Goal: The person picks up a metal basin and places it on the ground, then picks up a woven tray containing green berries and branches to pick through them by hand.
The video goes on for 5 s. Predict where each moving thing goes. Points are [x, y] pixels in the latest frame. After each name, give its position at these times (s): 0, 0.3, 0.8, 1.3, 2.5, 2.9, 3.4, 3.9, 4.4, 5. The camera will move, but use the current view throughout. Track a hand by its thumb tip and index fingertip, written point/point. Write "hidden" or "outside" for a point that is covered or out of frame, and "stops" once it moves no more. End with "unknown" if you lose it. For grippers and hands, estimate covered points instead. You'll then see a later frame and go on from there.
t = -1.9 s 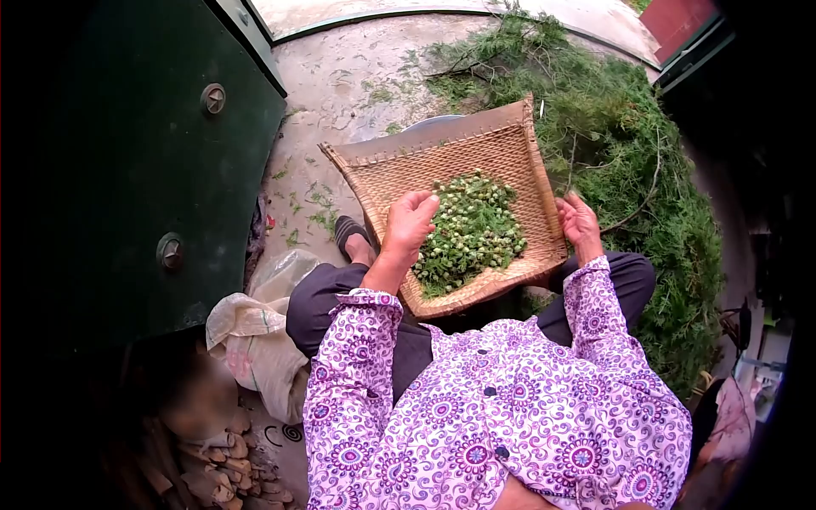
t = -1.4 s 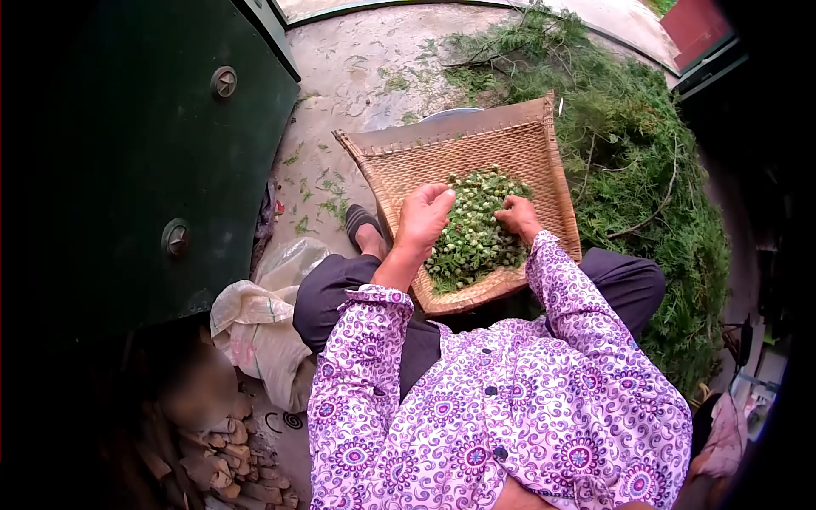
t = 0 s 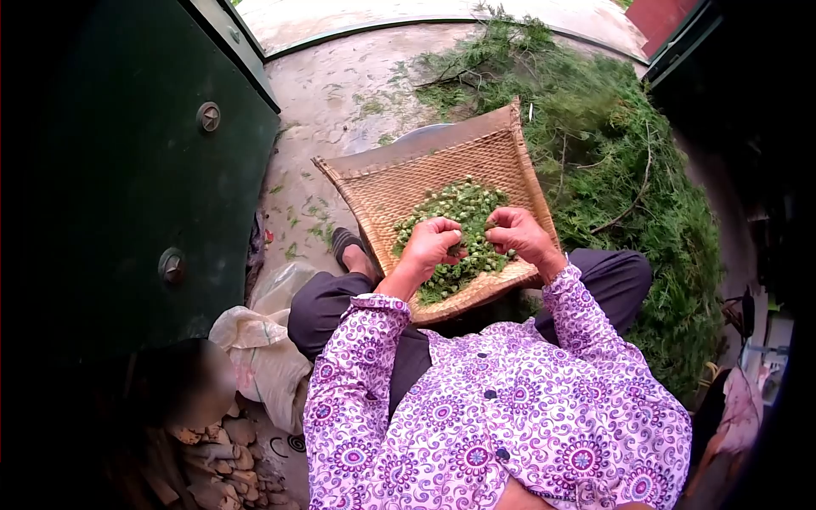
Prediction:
left hand: [460, 233]/[462, 230] [461, 238]/[461, 237] [443, 227]/[434, 209] [440, 221]/[430, 211] [450, 232]/[440, 225] [449, 235]/[449, 231] [457, 241]/[456, 239] [450, 241]/[448, 235] [449, 240]/[448, 231] [439, 217]/[438, 212]
right hand: [487, 234]/[490, 231] [466, 247]/[467, 242] [580, 230]/[582, 213] [483, 261]/[490, 254] [462, 242]/[461, 237] [468, 235]/[462, 235] [459, 230]/[457, 233] [475, 219]/[472, 224] [470, 239]/[463, 239] [587, 206]/[588, 200]

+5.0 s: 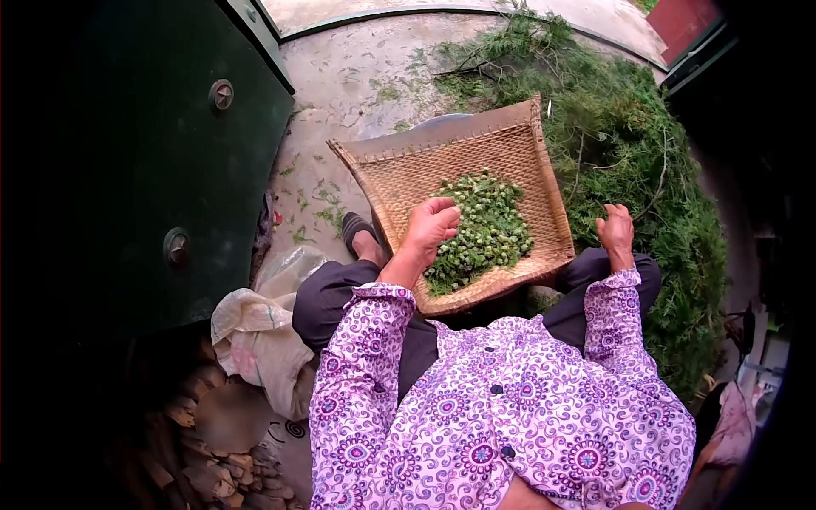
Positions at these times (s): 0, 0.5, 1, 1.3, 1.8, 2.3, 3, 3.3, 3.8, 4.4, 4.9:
left hand: [457, 208]/[456, 203] [447, 198]/[448, 197] [450, 199]/[452, 200] [449, 199]/[453, 201] [456, 205]/[459, 206] [466, 220]/[465, 217] [473, 236]/[473, 226] [471, 234]/[460, 218] [469, 221]/[463, 216] [464, 204]/[458, 198] [452, 202]/[448, 195]
right hand: [603, 207]/[605, 202] [440, 269]/[439, 266] [472, 234]/[473, 229] [465, 251]/[468, 242] [486, 250]/[492, 248] [491, 241]/[494, 248] [531, 211]/[539, 214] [592, 217]/[593, 212] [498, 235]/[515, 218] [448, 251]/[454, 212] [502, 220]/[508, 214]

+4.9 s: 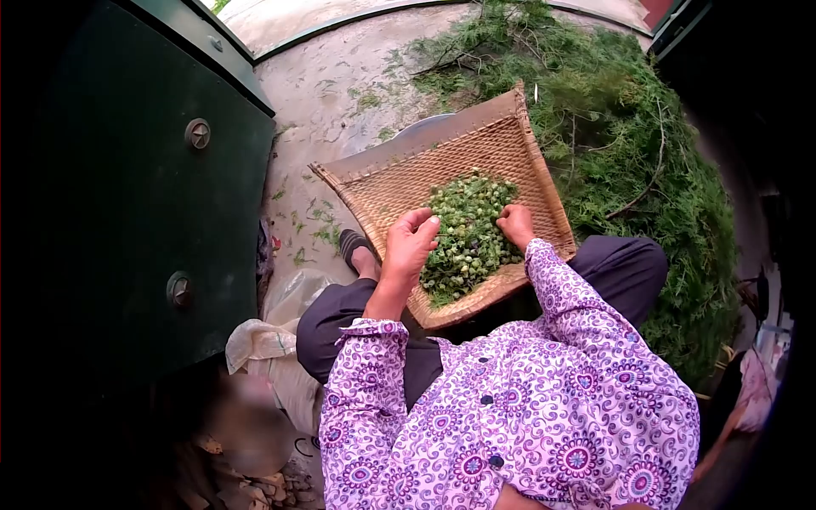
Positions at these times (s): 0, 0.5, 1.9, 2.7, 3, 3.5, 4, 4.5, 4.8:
left hand: [436, 219]/[433, 209] [435, 218]/[431, 211] [508, 253]/[508, 252] [447, 233]/[449, 225] [476, 254]/[468, 246] [476, 249]/[476, 245] [481, 256]/[477, 258] [499, 252]/[497, 251] [498, 248]/[501, 248]
right hand: [497, 220]/[503, 213] [478, 235]/[479, 229] [601, 169]/[610, 164] [597, 178]/[599, 180] [593, 183]/[591, 185] [591, 182]/[588, 186] [591, 182]/[587, 187] [536, 239]/[526, 214] [513, 271]/[503, 243]

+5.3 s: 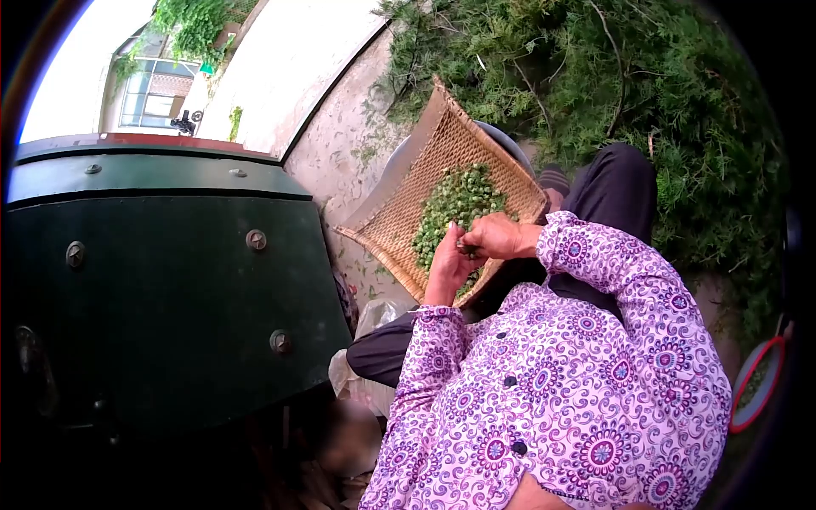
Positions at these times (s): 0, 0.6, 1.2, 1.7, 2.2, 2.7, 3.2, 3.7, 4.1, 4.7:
bunch of green cypress leaf scraps: hidden hidden hidden hidden hidden hidden [398, 253] [370, 236] [349, 223] [346, 224]
left hand: [450, 224]/[470, 229] [463, 239]/[467, 239] [456, 271]/[446, 262] [442, 240]/[430, 233] [433, 242]/[431, 238] [459, 221]/[460, 223] [387, 248]/[389, 247] [361, 227]/[359, 220] [342, 221]/[343, 214] [338, 223]/[340, 215]
right hand: [479, 252]/[474, 244] [474, 218]/[475, 221] [524, 112]/[512, 90] [496, 111]/[496, 92] [506, 123]/[506, 108] [461, 218]/[463, 215] [494, 213]/[488, 210] [472, 232]/[481, 213] [461, 226]/[463, 225] [440, 227]/[440, 227]

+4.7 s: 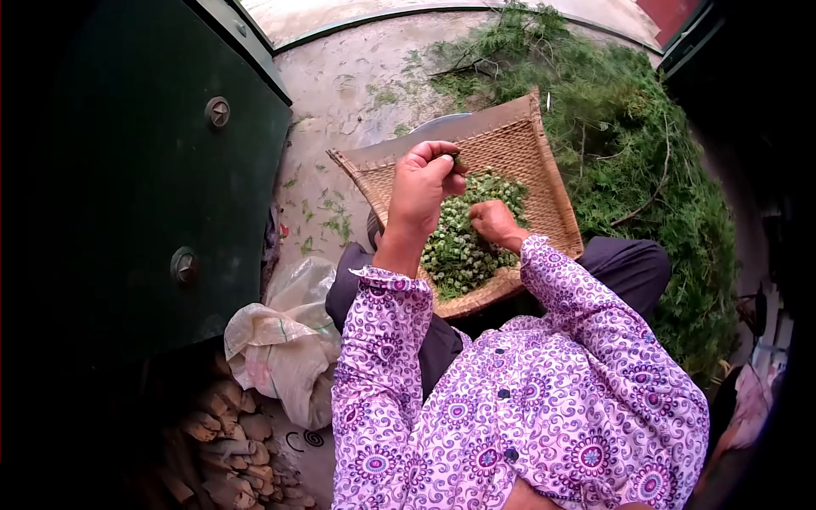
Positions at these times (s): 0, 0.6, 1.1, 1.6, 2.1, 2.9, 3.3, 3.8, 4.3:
bunch of green cypress leaf scraps: [458, 163] [457, 165] [459, 164] [473, 179] [499, 213] [503, 219] [505, 222] hidden hidden
left hand: [448, 156]/[454, 148] [449, 155]/[455, 149] [451, 157]/[458, 150] [469, 173]/[474, 165] [502, 200]/[504, 204] [506, 228]/[502, 227] [496, 194]/[514, 214] [435, 144]/[455, 152] [379, 124]/[419, 128]
right hand: [476, 219]/[472, 218] [466, 224]/[469, 225] [445, 252]/[447, 249] [505, 232]/[508, 235] [532, 208]/[529, 201] [538, 217]/[536, 213] [500, 230]/[505, 216] [593, 195]/[603, 177] [491, 200]/[505, 184]

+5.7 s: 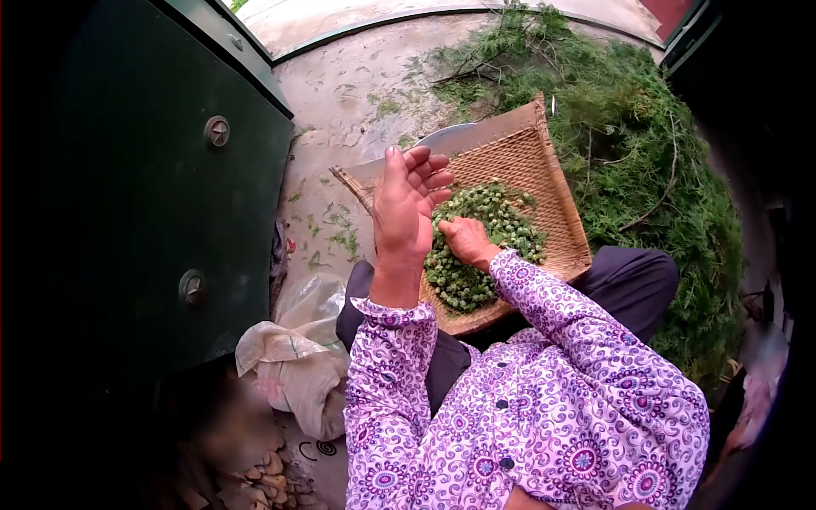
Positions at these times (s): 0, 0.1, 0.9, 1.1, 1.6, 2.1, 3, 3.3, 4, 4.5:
small leafy sprig with green berries: hidden hidden [513, 231] [517, 223] [519, 215] [516, 230] [523, 238] [513, 241] [502, 238] [497, 239]
left hand: [385, 153]/[426, 152] [386, 153]/[427, 153] [512, 228]/[512, 224] [504, 230]/[503, 222] [517, 237]/[512, 236] [484, 263]/[479, 246] [510, 252]/[504, 234] [511, 239]/[512, 236] [499, 224]/[499, 219] [499, 220]/[500, 219]
right hand: [450, 233]/[448, 232] [458, 232]/[455, 229] [520, 225]/[518, 221] [528, 218]/[526, 213] [527, 208]/[527, 203] [518, 227]/[515, 224] [530, 234]/[527, 235] [519, 231]/[515, 230] [511, 234]/[510, 233] [506, 230]/[506, 228]

